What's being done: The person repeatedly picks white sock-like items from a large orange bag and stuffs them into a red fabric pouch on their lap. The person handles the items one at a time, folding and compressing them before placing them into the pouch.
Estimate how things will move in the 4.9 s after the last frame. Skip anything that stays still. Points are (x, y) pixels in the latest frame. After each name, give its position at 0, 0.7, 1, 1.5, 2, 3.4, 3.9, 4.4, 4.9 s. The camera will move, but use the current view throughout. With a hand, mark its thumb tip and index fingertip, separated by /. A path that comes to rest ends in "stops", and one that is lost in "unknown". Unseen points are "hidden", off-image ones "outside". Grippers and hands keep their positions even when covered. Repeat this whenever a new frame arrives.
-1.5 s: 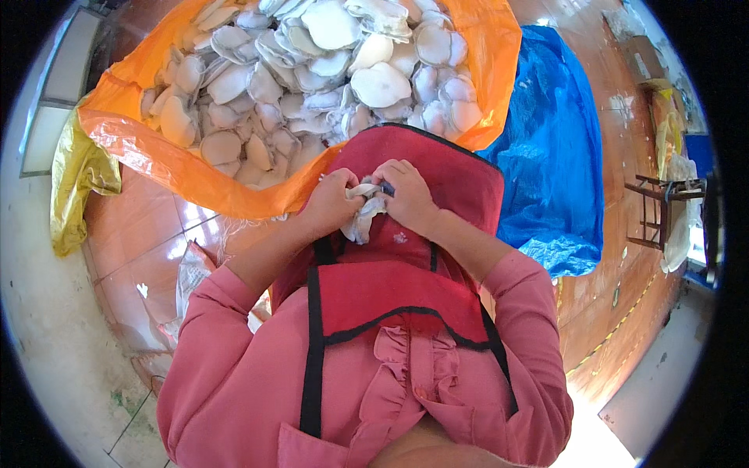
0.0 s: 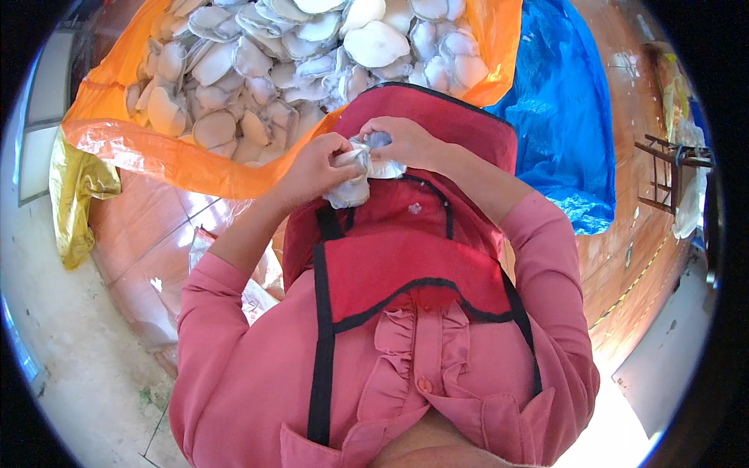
white and grey plush toy skin: (360, 168) (364, 164) (362, 163) (357, 151) (377, 184) (355, 170) (351, 161) (353, 152) (377, 171)
left hand: (357, 172)/(347, 159) (339, 144)/(333, 138) (329, 155)/(341, 141) (357, 174)/(343, 142) (348, 199)/(360, 172) (358, 145)/(360, 146) (354, 132)/(362, 142) (347, 122)/(363, 135) (364, 140)/(377, 145)
right hand: (370, 158)/(363, 137) (373, 157)/(372, 138) (388, 158)/(389, 142) (386, 152)/(388, 137) (379, 191)/(375, 171) (383, 179)/(379, 161) (380, 167)/(382, 154) (378, 157)/(384, 135) (394, 138)/(402, 134)

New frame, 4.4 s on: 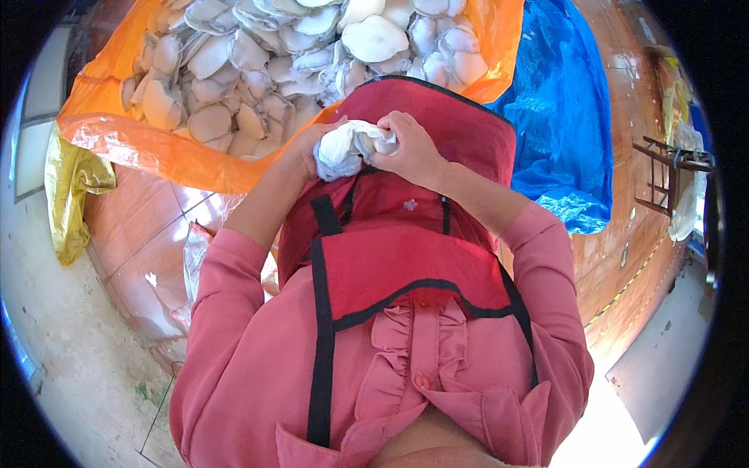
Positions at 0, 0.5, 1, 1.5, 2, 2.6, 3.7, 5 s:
white and grey plush toy skin: (350, 147) (374, 166) (357, 159) (354, 166) (398, 157) (380, 172) (409, 168) (388, 135)
left hand: (345, 117)/(360, 130) (361, 135)/(375, 141) (367, 151)/(362, 134) (351, 146)/(361, 137) (393, 164)/(377, 146) (364, 141)/(354, 127) (416, 179)/(398, 140) (367, 133)/(362, 123)
right hand: (376, 152)/(382, 131) (392, 134)/(401, 130) (382, 147)/(388, 133) (385, 171)/(378, 148) (421, 118)/(434, 117) (394, 141)/(397, 126) (417, 140)/(435, 137) (390, 133)/(392, 140)

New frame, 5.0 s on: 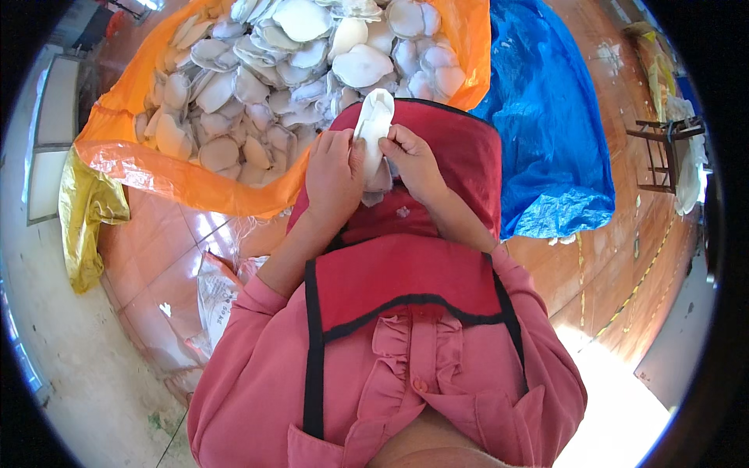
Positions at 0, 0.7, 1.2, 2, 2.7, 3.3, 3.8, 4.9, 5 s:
white and grey plush toy skin: (374, 145) (354, 146) (359, 149) (363, 162) (357, 169) (346, 152) (356, 157) (369, 176) (372, 176)
left hand: (355, 144)/(350, 137) (353, 149)/(347, 149) (356, 156)/(349, 142) (358, 150)/(345, 130) (351, 153)/(340, 132) (341, 149)/(328, 124) (356, 162)/(349, 142) (357, 184)/(346, 169) (360, 182)/(347, 174)
right hand: (377, 144)/(380, 150) (373, 138)/(370, 136) (368, 160)/(366, 149) (387, 139)/(384, 132) (384, 155)/(385, 150) (394, 128)/(392, 121) (382, 150)/(378, 140) (391, 192)/(380, 137) (386, 200)/(374, 150)

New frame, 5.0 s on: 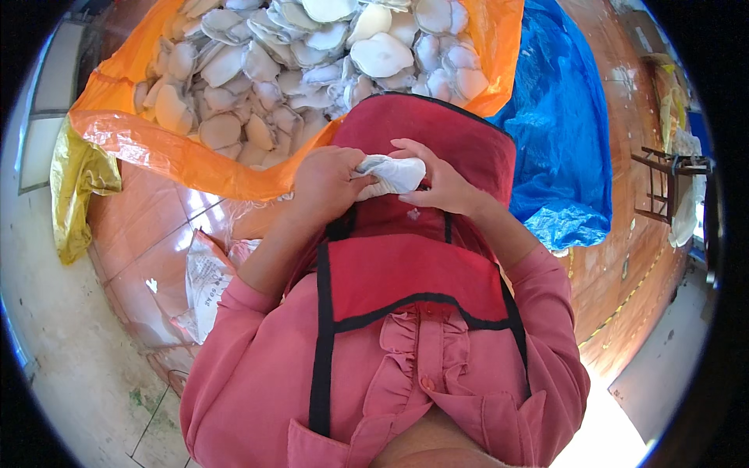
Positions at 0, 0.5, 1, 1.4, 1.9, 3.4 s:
white and grey plush toy skin: (387, 175) (383, 178) (378, 154) (384, 171) (376, 187) (396, 163)
left hand: (375, 181)/(362, 170) (362, 197)/(357, 166) (359, 158)/(332, 121) (373, 148)/(358, 122) (383, 128)/(386, 135) (394, 168)/(387, 138)
right hand: (399, 202)/(391, 148) (396, 180)/(397, 170) (393, 173)/(392, 146) (426, 154)/(427, 127) (393, 203)/(388, 182) (415, 162)/(430, 121)

